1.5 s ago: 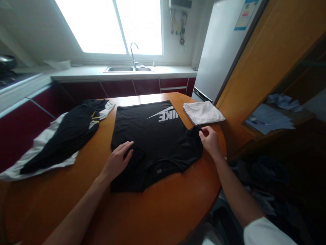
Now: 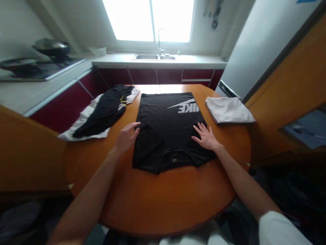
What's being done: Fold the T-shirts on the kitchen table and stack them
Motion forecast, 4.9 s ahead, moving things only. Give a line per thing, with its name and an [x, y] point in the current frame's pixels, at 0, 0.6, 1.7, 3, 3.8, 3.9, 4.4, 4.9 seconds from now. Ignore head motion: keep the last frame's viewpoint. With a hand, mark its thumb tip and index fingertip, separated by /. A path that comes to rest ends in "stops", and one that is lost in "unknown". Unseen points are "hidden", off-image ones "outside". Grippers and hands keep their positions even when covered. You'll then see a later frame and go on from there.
left hand: [139, 129]/[141, 125] [144, 132]/[147, 127] [180, 140]/[184, 132] [158, 143]/[154, 132] [153, 146]/[155, 136] [151, 144]/[154, 135] [149, 139]/[150, 130] [155, 140]/[153, 131]
right hand: [192, 138]/[193, 127] [216, 125]/[211, 119] [216, 157]/[213, 144] [191, 133]/[192, 125] [206, 125]/[202, 120] [206, 125]/[203, 120] [212, 124]/[209, 118] [214, 125]/[208, 118]

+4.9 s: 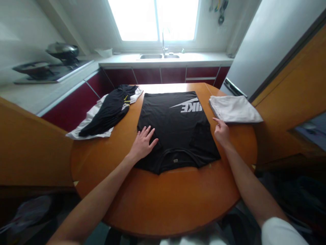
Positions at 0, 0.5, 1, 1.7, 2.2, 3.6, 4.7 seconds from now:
left hand: [157, 139]/[155, 129] [141, 128]/[142, 123] [154, 145]/[154, 134] [148, 137]/[145, 128] [149, 138]/[146, 129] [156, 142]/[157, 132] [155, 168]/[157, 166]
right hand: [218, 125]/[212, 118] [197, 132]/[198, 123] [202, 130]/[202, 124] [217, 126]/[214, 121] [195, 134]/[199, 125] [193, 133]/[196, 124] [203, 144]/[200, 143]

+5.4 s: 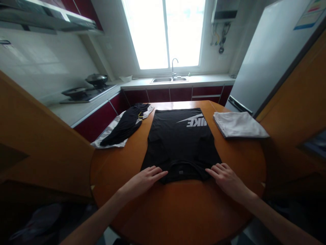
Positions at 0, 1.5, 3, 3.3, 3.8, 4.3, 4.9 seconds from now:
left hand: [153, 177]/[168, 172] [138, 180]/[142, 182] [148, 145]/[149, 145] [150, 137]/[150, 137] [150, 137]/[152, 137] [158, 140]/[160, 135] [164, 149]/[164, 140]
right hand: [215, 175]/[206, 171] [224, 181]/[219, 182] [206, 141]/[206, 143] [205, 133]/[205, 134] [202, 133]/[202, 135] [200, 134]/[199, 132] [195, 145]/[198, 137]

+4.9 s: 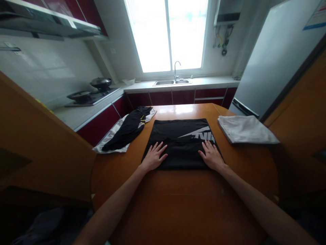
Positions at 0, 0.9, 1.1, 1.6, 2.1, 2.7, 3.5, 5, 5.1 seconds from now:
black Nike T-shirt: [182, 144] [182, 144] [182, 144] [182, 144] [182, 144] [181, 144] [182, 145] [181, 191] [181, 185]
left hand: [167, 155]/[167, 146] [142, 149]/[141, 149] [146, 152]/[145, 152] [151, 152]/[151, 151] [150, 153]/[150, 151] [144, 167]/[146, 163] [141, 171]/[145, 169] [111, 183]/[115, 181] [120, 171]/[123, 168]
right hand: [200, 151]/[203, 143] [220, 142]/[216, 138] [225, 141]/[220, 138] [220, 143]/[213, 138] [212, 145]/[205, 140] [221, 162]/[219, 160] [225, 168]/[221, 166] [251, 172]/[247, 170] [240, 161]/[237, 158]

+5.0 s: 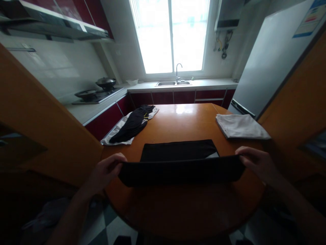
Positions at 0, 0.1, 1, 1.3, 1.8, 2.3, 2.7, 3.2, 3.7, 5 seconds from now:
black Nike T-shirt: [180, 165] [180, 162] [179, 154] stops
left hand: [122, 163]/[125, 162] [129, 154]/[130, 153] [147, 143]/[148, 144] [147, 143]/[149, 144] [172, 157]/[172, 147] [178, 155]/[177, 145] [181, 154]/[179, 144] [182, 154]/[180, 144] [182, 153]/[180, 143] [182, 161]/[181, 150]
right hand: [239, 157]/[237, 156] [231, 148]/[229, 147] [209, 138]/[207, 140] [209, 138]/[208, 139] [197, 156]/[196, 147] [191, 151]/[192, 142] [190, 151]/[191, 141] [193, 148]/[198, 140] [192, 152]/[193, 142] [190, 154]/[191, 145]

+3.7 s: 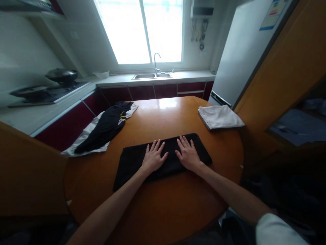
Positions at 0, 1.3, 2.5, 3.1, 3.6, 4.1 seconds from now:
black Nike T-shirt: [163, 160] [163, 160] [163, 160] [164, 160] [166, 160] [180, 154]
left hand: [167, 153]/[165, 142] [168, 162]/[166, 150] [124, 163]/[121, 164] [126, 162]/[123, 161] [129, 157]/[124, 150] [166, 153]/[167, 142]
right hand: [178, 150]/[178, 139] [176, 152]/[176, 143] [175, 148]/[173, 139] [173, 149]/[170, 141] [173, 150]/[169, 145] [167, 151]/[164, 147]

